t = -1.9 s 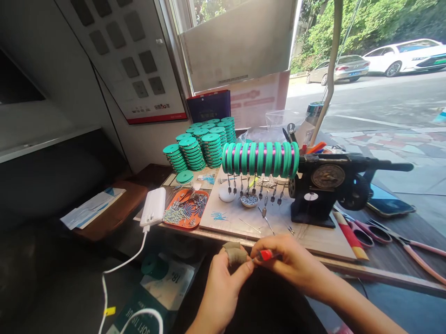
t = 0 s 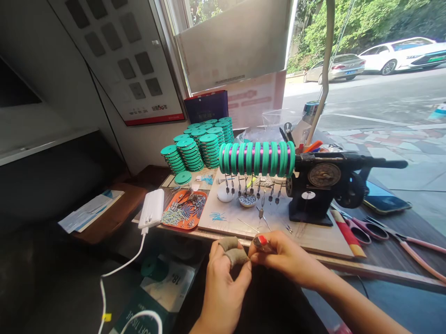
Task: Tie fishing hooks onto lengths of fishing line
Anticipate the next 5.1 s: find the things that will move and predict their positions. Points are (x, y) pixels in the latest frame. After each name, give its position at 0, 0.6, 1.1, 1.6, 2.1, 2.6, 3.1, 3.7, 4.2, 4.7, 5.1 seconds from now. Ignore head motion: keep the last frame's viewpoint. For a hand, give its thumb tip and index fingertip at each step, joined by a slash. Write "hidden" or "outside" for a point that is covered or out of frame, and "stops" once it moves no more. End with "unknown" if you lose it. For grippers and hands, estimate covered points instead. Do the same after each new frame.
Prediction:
long red-tipped lighter: (261, 242) (267, 255) (262, 254) (259, 253) (260, 252) (259, 252) (236, 235) (237, 232) (238, 233) (244, 231) (259, 224)
fishing line rig with thin blue sleeve: (249, 259) (253, 253) (252, 251) (253, 250) (253, 250) (251, 249) (227, 233) (232, 231) (233, 231) (234, 231) (238, 230)
left hand: (251, 261)/(255, 265) (250, 255)/(253, 257) (252, 250)/(253, 255) (251, 252)/(255, 253) (251, 250)/(254, 251) (249, 249)/(252, 251) (226, 232)/(230, 236) (230, 230)/(233, 234) (232, 229)/(234, 235) (233, 229)/(235, 233) (235, 231)/(237, 235)
right hand: (252, 260)/(257, 269) (273, 245)/(269, 273) (266, 244)/(253, 263) (262, 243)/(267, 275) (264, 241)/(255, 261) (260, 241)/(249, 255) (233, 223)/(240, 257) (236, 220)/(247, 252) (238, 221)/(249, 253) (243, 218)/(248, 253) (245, 229)/(243, 236)

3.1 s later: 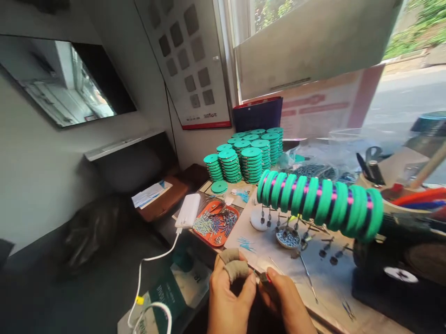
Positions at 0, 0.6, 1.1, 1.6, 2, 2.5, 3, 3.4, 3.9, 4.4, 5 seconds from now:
long red-tipped lighter: (265, 278) (267, 277) (268, 277) (276, 277) (299, 283) (288, 293) (285, 282) (268, 285) (266, 284) (287, 283) (310, 310)
fishing line rig with thin blue sleeve: (254, 274) (262, 274) (262, 274) (264, 276) (269, 278) (261, 279) (260, 280) (260, 280) (260, 280) (259, 280) (283, 302)
left hand: (254, 272)/(257, 278) (259, 272)/(262, 277) (261, 273)/(263, 279) (263, 274)/(264, 279) (265, 278)/(266, 281) (264, 286)/(269, 290) (260, 282)/(264, 285) (259, 279)/(263, 285) (258, 280)/(263, 283) (258, 278)/(261, 285) (282, 304)/(286, 307)
right hand: (264, 264)/(265, 306) (269, 262)/(276, 307) (270, 264)/(278, 308) (278, 261)/(276, 307) (279, 284)/(275, 287) (270, 286)/(259, 285) (279, 285)/(277, 299) (273, 275)/(281, 309) (270, 274)/(278, 310) (290, 274)/(279, 304) (289, 304)/(284, 316)

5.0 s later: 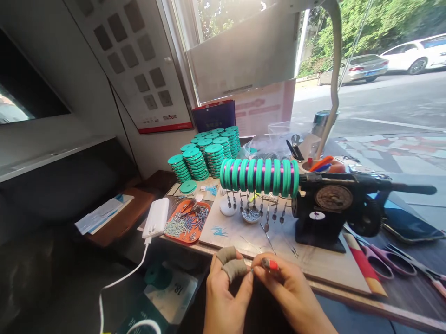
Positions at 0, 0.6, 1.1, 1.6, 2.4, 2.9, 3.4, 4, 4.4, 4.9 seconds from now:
long red-tipped lighter: (270, 265) (272, 278) (270, 291) (271, 288) (273, 286) (274, 285) (274, 282) (337, 264) (412, 279) (414, 304)
fishing line rig with thin blue sleeve: (252, 269) (249, 288) (250, 288) (250, 289) (252, 290) (253, 292) (256, 293) (253, 292) (252, 282) (234, 279)
left hand: (252, 271)/(254, 272) (250, 293)/(255, 292) (251, 293)/(255, 290) (249, 294)/(255, 291) (249, 292)/(255, 290) (252, 294)/(255, 293) (255, 293)/(256, 296) (255, 290)/(253, 289) (254, 284)/(250, 277) (236, 279)/(237, 273)
right hand: (255, 267)/(254, 281) (252, 288)/(257, 299) (253, 290)/(249, 296) (252, 289)/(246, 293) (255, 290)/(249, 294) (254, 291)/(254, 301) (257, 289)/(260, 299) (323, 285)/(310, 261) (422, 290)/(407, 275) (262, 273)/(252, 265)

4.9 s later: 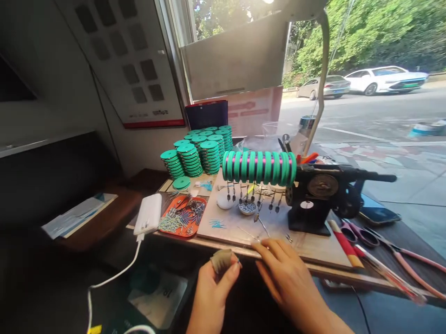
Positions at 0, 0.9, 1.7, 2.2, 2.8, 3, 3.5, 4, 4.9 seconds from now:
fishing line rig with thin blue sleeve: (239, 263) (231, 248) (258, 263) (258, 264) (235, 261) (236, 262) (239, 268) (236, 266) (236, 265)
left hand: (241, 262)/(241, 258) (232, 249)/(232, 246) (237, 254)/(240, 255) (237, 255)/(240, 256) (228, 249)/(226, 247) (233, 256)/(226, 250) (223, 255)/(223, 253) (227, 257)/(227, 253) (229, 258)/(229, 255)
right hand: (265, 256)/(253, 250) (276, 250)/(269, 240) (277, 276)/(269, 269) (276, 277)/(269, 271) (250, 275)/(241, 275) (240, 268)/(235, 280) (256, 284)/(249, 280) (253, 282)/(243, 278) (253, 282)/(243, 275)

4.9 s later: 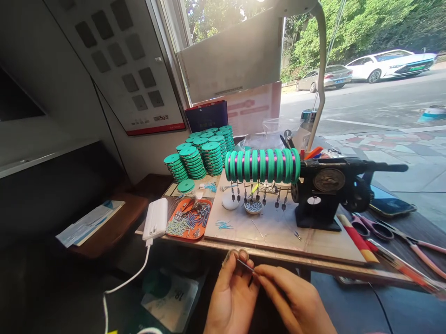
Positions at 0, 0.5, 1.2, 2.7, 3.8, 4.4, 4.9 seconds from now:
fishing line rig with thin blue sleeve: (245, 265) (266, 255) (251, 260) (249, 244) (252, 283) (251, 278) (249, 274)
small metal swivel: hidden hidden hidden (273, 228) (252, 270) (252, 267) (251, 265)
left hand: (238, 259)/(238, 256) (267, 255)/(266, 249) (254, 247)/(255, 250) (252, 236)/(252, 237) (260, 285)/(260, 284) (261, 285)/(261, 285) (258, 282)/(259, 284)
right hand: (263, 283)/(253, 276) (269, 261)/(261, 261) (263, 215)/(259, 216) (273, 220)/(272, 230) (250, 260)/(254, 273) (251, 256)/(253, 267) (252, 256)/(254, 268)

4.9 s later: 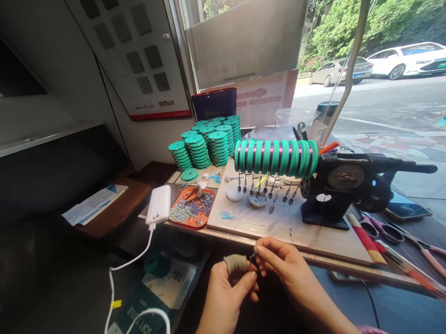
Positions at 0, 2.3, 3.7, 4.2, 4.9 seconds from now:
pink-handled pliers: (426, 250) (281, 297) (278, 267) (282, 281) (281, 288)
fishing line rig with thin blue sleeve: (252, 263) (241, 272) (246, 282) (247, 274) (248, 274)
left hand: (261, 272)/(260, 273) (240, 273)/(237, 262) (248, 264)/(241, 240) (247, 264)/(238, 235) (248, 264)/(249, 245)
right hand: (256, 246)/(257, 258) (300, 320)/(279, 304) (262, 265)/(265, 278) (281, 281)/(275, 286) (267, 286)/(271, 304)

